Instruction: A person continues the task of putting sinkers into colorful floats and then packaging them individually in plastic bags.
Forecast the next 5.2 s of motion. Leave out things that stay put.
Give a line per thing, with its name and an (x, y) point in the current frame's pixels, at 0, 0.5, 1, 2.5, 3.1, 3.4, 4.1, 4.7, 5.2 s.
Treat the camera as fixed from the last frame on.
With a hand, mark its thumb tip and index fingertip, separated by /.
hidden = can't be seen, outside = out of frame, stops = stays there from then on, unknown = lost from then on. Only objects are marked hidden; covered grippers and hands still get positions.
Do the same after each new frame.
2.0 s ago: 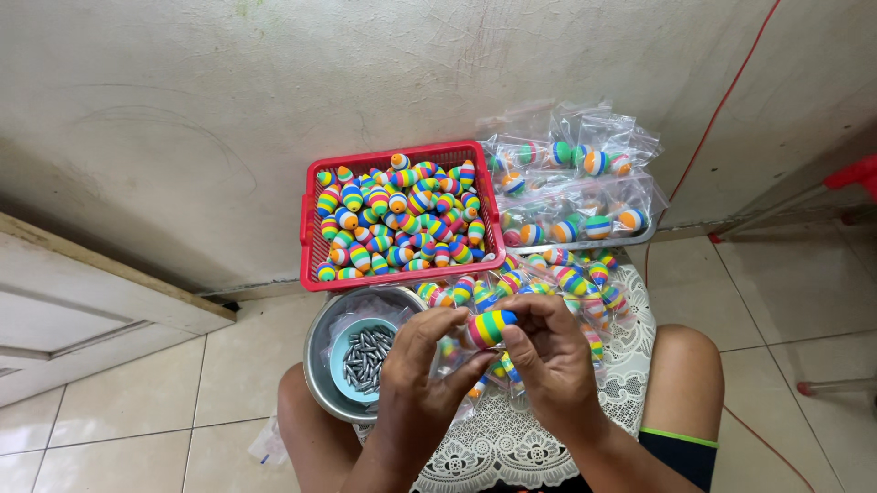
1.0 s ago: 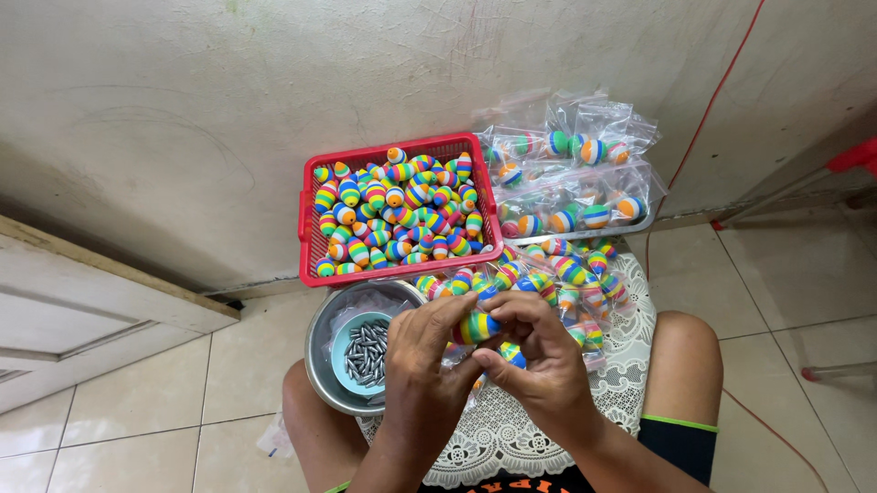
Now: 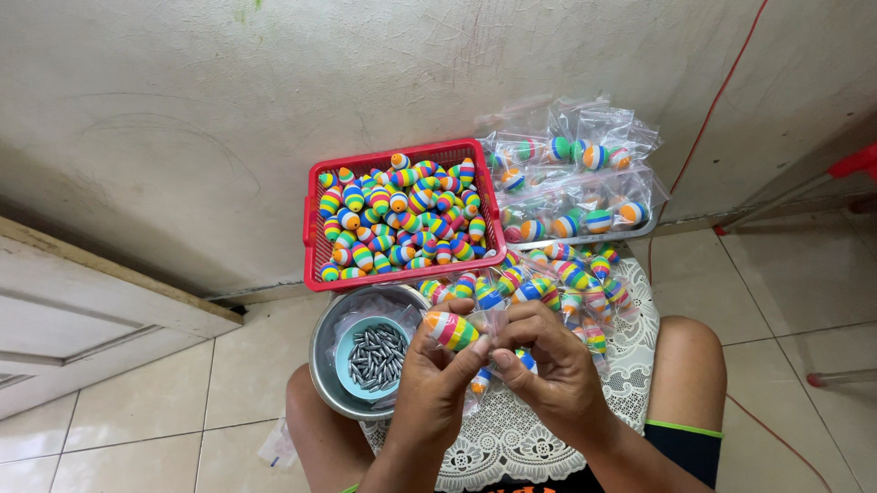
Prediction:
rainbow-striped float: (452, 330) (485, 346) (475, 342) (474, 358) (476, 357) (473, 359) (499, 320) (518, 291) (488, 285)
small clear zip bag: (466, 329) (483, 342) (489, 336) (485, 350) (486, 348) (484, 350) (502, 415) (524, 288) (493, 284)
left hand: (487, 343)/(471, 306) (462, 335)/(448, 290) (502, 336)/(501, 338) (505, 345)/(505, 346) (478, 338)/(481, 346) (470, 339)/(472, 347) (504, 411)/(498, 414) (483, 403)/(467, 366) (476, 389)/(464, 361)
right hand: (497, 355)/(495, 352) (517, 346)/(516, 344) (512, 350)/(512, 320) (509, 353)/(510, 354) (503, 363)/(505, 370) (496, 371)/(497, 376) (495, 421)/(503, 426) (541, 297)/(545, 300) (526, 294)/(516, 277)

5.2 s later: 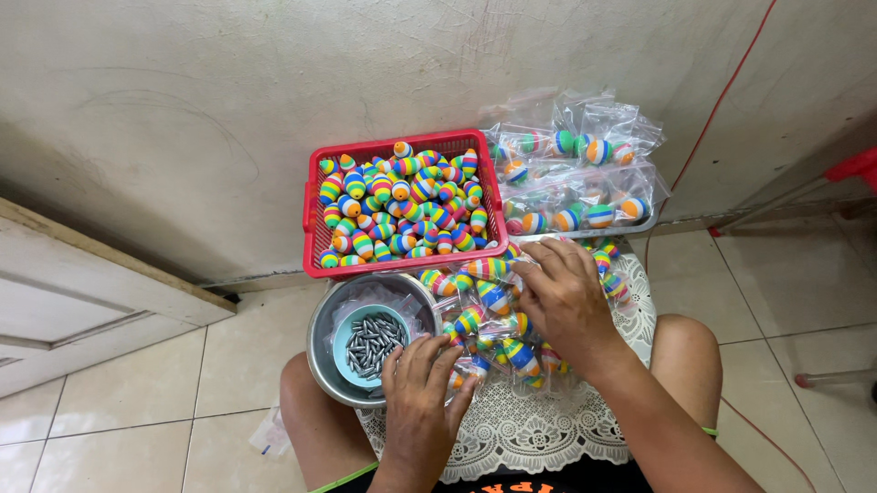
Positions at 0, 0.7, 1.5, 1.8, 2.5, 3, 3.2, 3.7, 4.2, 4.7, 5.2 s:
small clear zip bag: hidden hidden hidden hidden hidden (394, 291) (401, 319) (451, 341) (476, 375) (493, 392) (500, 394)
left hand: (473, 378)/(462, 350) (514, 423)/(506, 401) (531, 415)/(529, 384) (484, 387)/(476, 369) (409, 304)/(402, 303) (394, 287)/(394, 301) (398, 304)/(388, 302) (448, 344)/(441, 357) (493, 396)/(490, 386) (494, 400)/(487, 398) (486, 393)/(484, 391)
right hand: (525, 285)/(516, 267) (531, 436)/(526, 415) (552, 381)/(550, 352) (549, 383)/(557, 348) (557, 378)/(572, 344) (567, 381)/(578, 347) (568, 369)/(578, 340) (454, 386)/(460, 362) (494, 386)/(495, 374) (507, 400)/(504, 404) (524, 399)/(514, 403)

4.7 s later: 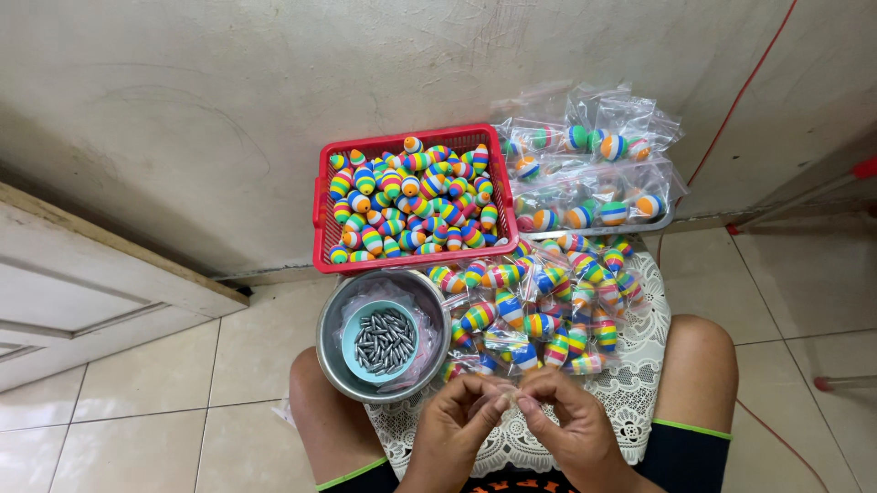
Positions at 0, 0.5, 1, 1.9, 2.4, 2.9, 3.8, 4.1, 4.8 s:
small clear zip bag: (507, 393) (514, 395) (516, 381) (503, 317) (489, 309) (510, 319) (515, 325) (511, 322) (505, 304)
left hand: (508, 400)/(501, 399) (499, 393)/(498, 392) (505, 394)/(503, 392) (480, 323)/(486, 321) (484, 325)/(462, 278) (537, 335)/(533, 313) (534, 330)/(529, 296) (533, 339)/(517, 288) (508, 325)/(474, 271)
right hand: (521, 401)/(518, 405) (537, 400)/(528, 404) (543, 382)/(537, 374) (523, 314)/(520, 308) (518, 301)/(517, 319) (537, 297)/(542, 339) (526, 336)/(526, 323) (528, 335)/(521, 323) (548, 323)/(532, 310)

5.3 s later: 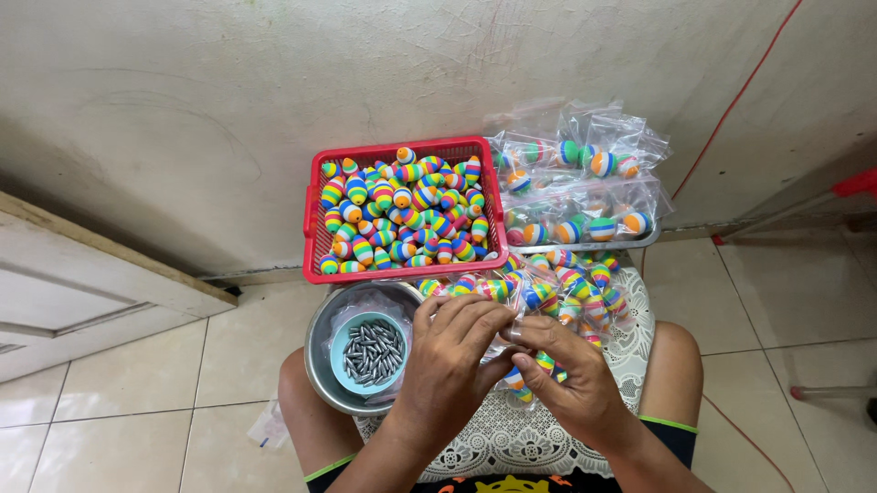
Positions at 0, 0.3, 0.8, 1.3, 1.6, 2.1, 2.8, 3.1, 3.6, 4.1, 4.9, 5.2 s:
small clear zip bag: (500, 340) (493, 343) (473, 343) (452, 358) (449, 365) (439, 372) (420, 310) (447, 304) (469, 315) (482, 322) (484, 313) (477, 311)
striped float with wide blue band: hidden hidden hidden hidden hidden hidden (470, 218) (497, 271) (498, 297) (506, 300) (478, 314) (471, 311)
left hand: (521, 351)/(512, 316) (511, 350)/(504, 322) (493, 349)/(479, 325) (469, 364)/(456, 342) (470, 370)/(452, 343) (459, 379)/(442, 348) (444, 320)/(424, 290) (467, 313)/(444, 273) (497, 321)/(481, 284) (498, 321)/(491, 283) (497, 330)/(470, 280) (498, 327)/(485, 307)
right hand: (516, 360)/(502, 334) (508, 362)/(496, 339) (509, 354)/(495, 334) (516, 237)/(509, 222) (434, 198)/(431, 176) (367, 204)/(354, 198) (474, 231)/(474, 202) (509, 288)/(511, 258) (508, 314)/(512, 289) (494, 326)/(518, 287) (512, 315)/(509, 319) (513, 323)/(502, 324)

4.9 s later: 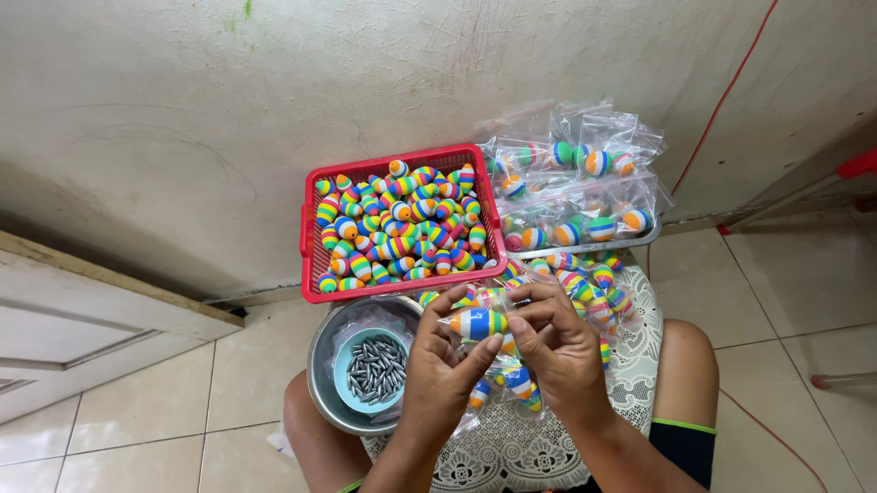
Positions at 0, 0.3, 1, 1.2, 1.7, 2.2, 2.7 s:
striped float with wide blue band: (478, 323) (471, 320) (479, 340) (477, 340) (479, 340) (474, 344) (471, 343)
left hand: (498, 339)/(468, 289) (498, 335)/(485, 316) (481, 341)/(463, 290) (501, 339)/(501, 324) (495, 327)/(497, 331) stops
right hand: (513, 323)/(510, 327) (513, 331)/(503, 332) (512, 344)/(508, 344) (509, 342)/(510, 348) (509, 342)/(509, 333) (506, 337)/(505, 331) (503, 335)/(499, 336)

